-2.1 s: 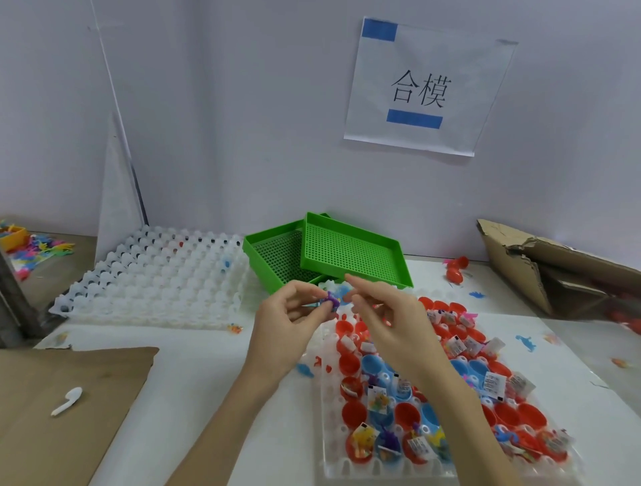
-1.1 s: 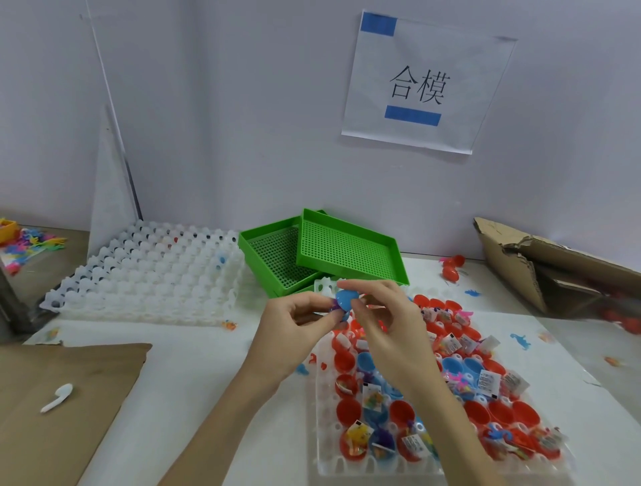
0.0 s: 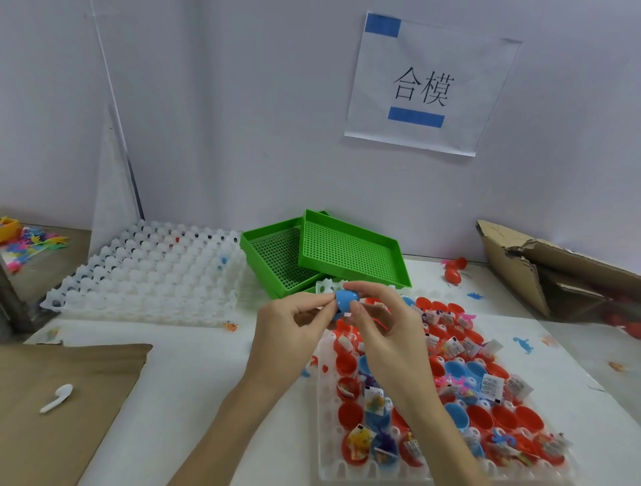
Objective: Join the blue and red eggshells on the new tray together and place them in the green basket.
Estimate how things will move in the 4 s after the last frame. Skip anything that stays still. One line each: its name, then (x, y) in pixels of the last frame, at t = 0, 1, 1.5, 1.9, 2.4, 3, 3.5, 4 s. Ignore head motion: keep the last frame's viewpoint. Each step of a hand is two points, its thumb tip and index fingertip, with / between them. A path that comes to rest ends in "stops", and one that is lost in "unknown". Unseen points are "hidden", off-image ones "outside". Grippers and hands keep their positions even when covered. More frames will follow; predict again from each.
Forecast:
left hand: (332, 307)/(337, 293) (346, 299)/(342, 277) (339, 299)/(343, 287) (335, 300)/(336, 283) (346, 304)/(343, 273) (358, 312)/(353, 288) (353, 300)/(346, 295) (348, 295)/(363, 307)
right hand: (353, 306)/(345, 287) (364, 293)/(356, 277) (358, 297)/(351, 280) (352, 304)/(345, 284) (360, 297)/(353, 279) (346, 313)/(350, 286) (336, 314)/(348, 271) (343, 321)/(341, 295)

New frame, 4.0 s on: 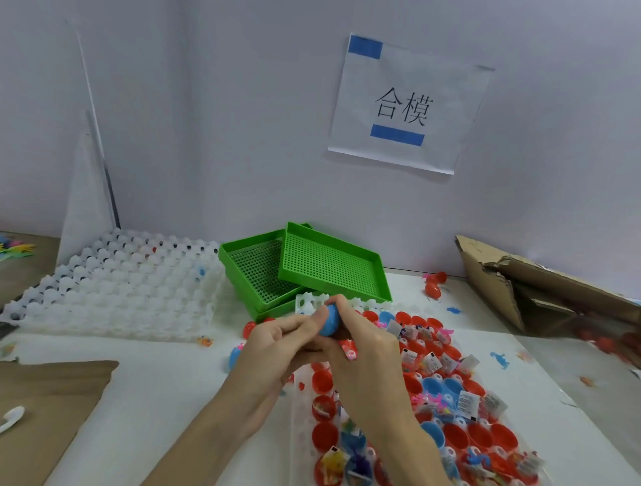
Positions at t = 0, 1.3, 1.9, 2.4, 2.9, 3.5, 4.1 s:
blue plastic eggshell: (330, 320) (324, 319) (321, 320) (328, 322) (325, 324) (347, 302) (553, 261)
left hand: (325, 311)/(340, 323) (316, 308)/(343, 314) (317, 302)/(345, 324) (324, 313)/(338, 328) (331, 322)/(335, 334) (289, 287)/(330, 314) (277, 290)/(310, 324)
right hand: (320, 336)/(318, 310) (313, 335)/(315, 303) (309, 335)/(321, 289) (318, 336)/(317, 303) (315, 339)/(313, 321) (329, 304)/(329, 288) (423, 260)/(416, 256)

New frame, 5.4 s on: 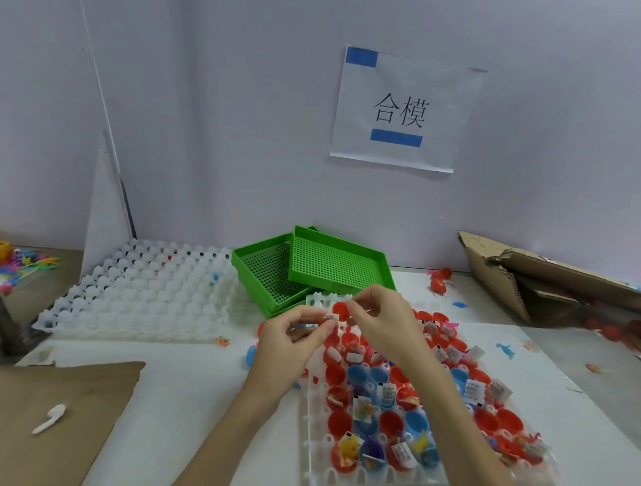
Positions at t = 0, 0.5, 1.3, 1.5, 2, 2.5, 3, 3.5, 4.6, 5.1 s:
red plastic eggshell: (338, 315) (331, 316) (326, 312) (330, 309) (330, 311) (335, 307) (332, 305) (329, 302) (337, 316) (337, 314)
left hand: (333, 324)/(332, 317) (330, 322)/(331, 313) (328, 319)/(320, 316) (331, 317)/(327, 309) (323, 317)/(322, 308) (324, 313)/(330, 305) (331, 320)/(326, 293) (330, 315)/(326, 292) (341, 327)/(333, 312) (333, 319)/(329, 313)
right hand: (348, 301)/(349, 305) (339, 318)/(334, 304) (334, 315)/(328, 299) (336, 312)/(332, 299) (337, 312)/(331, 300) (341, 310)/(336, 298) (341, 309)/(338, 296) (329, 320)/(330, 292) (331, 336)/(328, 300) (323, 329)/(330, 292)

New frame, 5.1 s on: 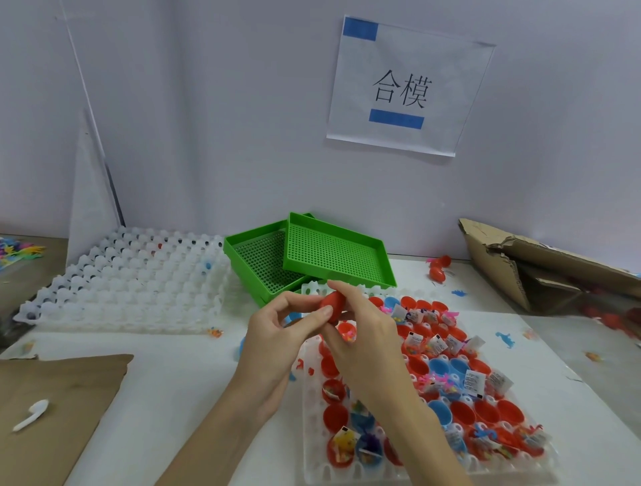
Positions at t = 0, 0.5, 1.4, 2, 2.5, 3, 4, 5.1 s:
red plastic eggshell: (333, 305) (334, 307) (332, 305) (324, 301) (354, 274) (426, 252) hidden hidden
red plastic eggshell: hidden hidden hidden hidden hidden (377, 306) (340, 313) (342, 301)
left hand: (328, 310)/(325, 304) (333, 309)/(325, 303) (322, 298)/(333, 303) (313, 293)/(339, 302) (296, 279)/(322, 300) (281, 279)/(313, 308) (346, 332)/(339, 313) (341, 317)/(337, 295)
right hand: (318, 320)/(325, 281) (327, 317)/(323, 308) (318, 318)/(323, 290) (315, 316)/(325, 281) (347, 281)/(348, 261) (385, 274)/(378, 270) (356, 302)/(357, 311) (348, 300)/(342, 298)

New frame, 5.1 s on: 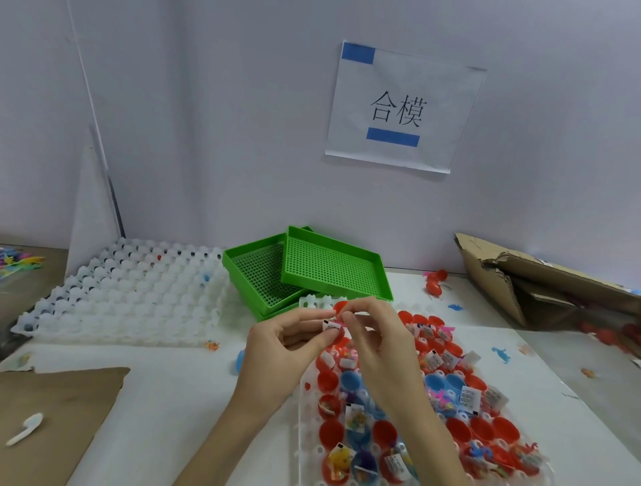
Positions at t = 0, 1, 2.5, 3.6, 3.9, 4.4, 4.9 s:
left hand: (337, 332)/(334, 310) (332, 329)/(335, 318) (314, 313)/(321, 308) (332, 323)/(328, 308) (334, 323)/(325, 317) (320, 311)/(338, 324) (323, 309)/(345, 319)
right hand: (345, 314)/(338, 312) (349, 316)/(339, 299) (332, 321)/(327, 300) (321, 333)/(329, 297) (329, 335)/(323, 303) (318, 332)/(323, 299) (316, 336)/(327, 289)

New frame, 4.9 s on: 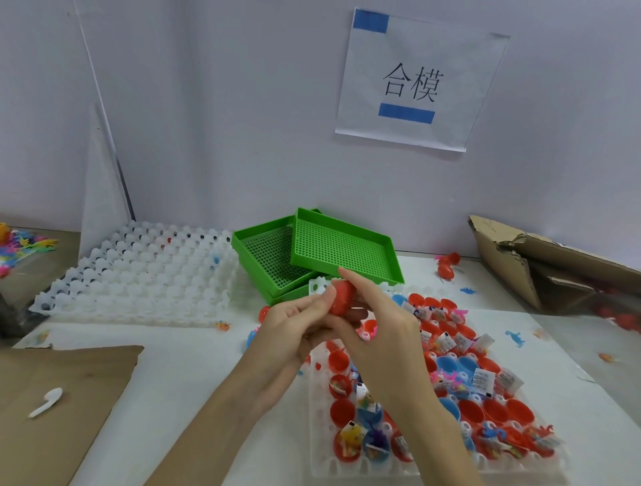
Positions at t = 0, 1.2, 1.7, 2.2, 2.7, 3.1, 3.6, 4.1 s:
red plastic eggshell: (342, 298) (343, 304) (338, 304) (341, 302) (344, 303) (341, 302) (344, 303) (423, 232)
left hand: (334, 289)/(356, 300) (338, 297)/(355, 320) (324, 291)/(358, 323) (332, 297)/(349, 310) (334, 295)/(349, 317) (336, 294)/(351, 312) (343, 297)/(336, 301) (286, 268)/(320, 296)
right hand: (327, 316)/(339, 269) (329, 318)/(336, 274) (327, 316)/(333, 282) (332, 315)/(336, 277) (332, 313)/(334, 285) (330, 316)/(332, 281) (331, 318)/(336, 273) (426, 226)/(414, 230)

